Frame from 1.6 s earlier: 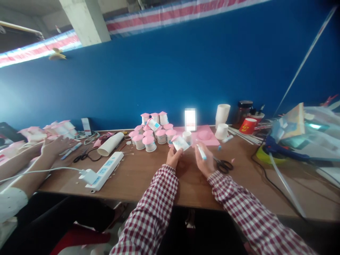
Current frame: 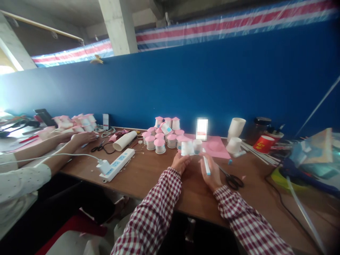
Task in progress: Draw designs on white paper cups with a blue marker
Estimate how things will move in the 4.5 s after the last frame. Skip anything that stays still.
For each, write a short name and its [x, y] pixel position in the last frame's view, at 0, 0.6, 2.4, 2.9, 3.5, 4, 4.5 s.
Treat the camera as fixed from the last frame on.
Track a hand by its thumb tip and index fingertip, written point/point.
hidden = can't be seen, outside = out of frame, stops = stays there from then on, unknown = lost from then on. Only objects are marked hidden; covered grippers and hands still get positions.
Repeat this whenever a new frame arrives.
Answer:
white marker with blue end: [207, 166] [207, 164] [201, 167] stops
white paper cup with pink roof: [187, 148] [181, 146] [153, 155] [152, 143] [151, 130] [150, 127] [148, 123]
left hand: [189, 155]/[188, 150] [175, 148]/[184, 148] [156, 162]/[150, 156] unknown
right hand: [202, 160]/[200, 153] [203, 160]/[202, 152] [196, 169]/[195, 158] [196, 166]/[195, 158] stops

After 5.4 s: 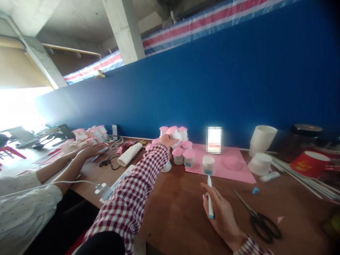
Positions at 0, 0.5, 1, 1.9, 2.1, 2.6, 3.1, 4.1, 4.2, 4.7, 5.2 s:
white marker with blue end: [210, 198] [210, 197] [211, 197] [216, 187] [223, 181] [216, 184] [200, 172] [196, 175] [195, 174] stops
white paper cup with pink roof: [174, 133] [180, 136] [186, 139] stops
right hand: [206, 197]/[201, 185] [207, 196]/[202, 184] [207, 195]/[202, 183] [218, 191]/[218, 173] [219, 189]/[218, 172] [213, 193]/[210, 177] [211, 194]/[208, 181] [207, 167]/[205, 158] [201, 137]/[201, 131] [171, 127]/[170, 121] [160, 133]/[159, 133]

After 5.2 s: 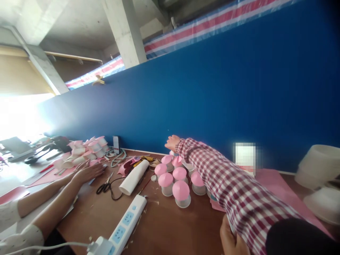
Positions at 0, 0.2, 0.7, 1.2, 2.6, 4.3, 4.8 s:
white marker with blue end: [232, 222] [232, 222] [233, 221] [206, 235] outside [298, 251] [301, 249]
white paper cup with pink roof: [173, 151] [173, 153] [190, 151] [253, 250] outside outside outside
right hand: [172, 149]/[170, 149] [170, 149]/[171, 152] [195, 158]/[186, 140] outside/[248, 245] outside outside/[306, 249] unknown

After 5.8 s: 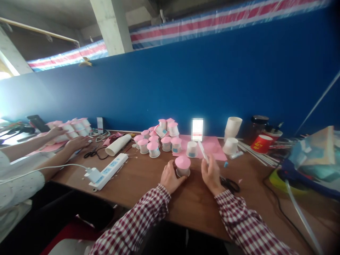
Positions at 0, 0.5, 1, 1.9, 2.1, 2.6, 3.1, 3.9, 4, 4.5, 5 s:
white marker with blue end: [203, 152] [212, 151] [206, 152] [198, 171] [198, 172] [198, 170] [200, 160] [206, 168] [206, 169] [208, 167] [200, 169]
white paper cup with pink roof: [183, 166] [186, 150] [185, 153] [184, 153] [185, 154] stops
left hand: [185, 176]/[176, 162] [188, 156]/[183, 150] [180, 155]/[188, 154] [178, 153]/[189, 155] [179, 153]/[189, 155] [183, 155]/[190, 154] [184, 157]/[188, 155] stops
right hand: [204, 160]/[205, 151] [211, 155]/[213, 152] [212, 152]/[211, 156] [199, 160]/[195, 164] [199, 160]/[195, 163] [201, 159]/[197, 161] [208, 155]/[206, 161] [197, 164]/[197, 162] [197, 165]/[197, 164] [199, 164]/[198, 164] [193, 167]/[194, 159]

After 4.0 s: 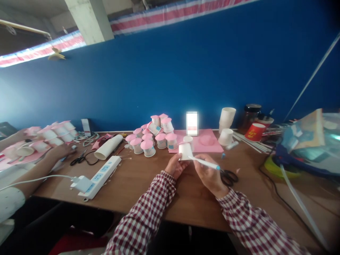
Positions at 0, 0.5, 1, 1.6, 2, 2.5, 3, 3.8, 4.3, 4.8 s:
white marker with blue end: [206, 164] [208, 162] [198, 164] [202, 161] [201, 161] [204, 162] [205, 159] stops

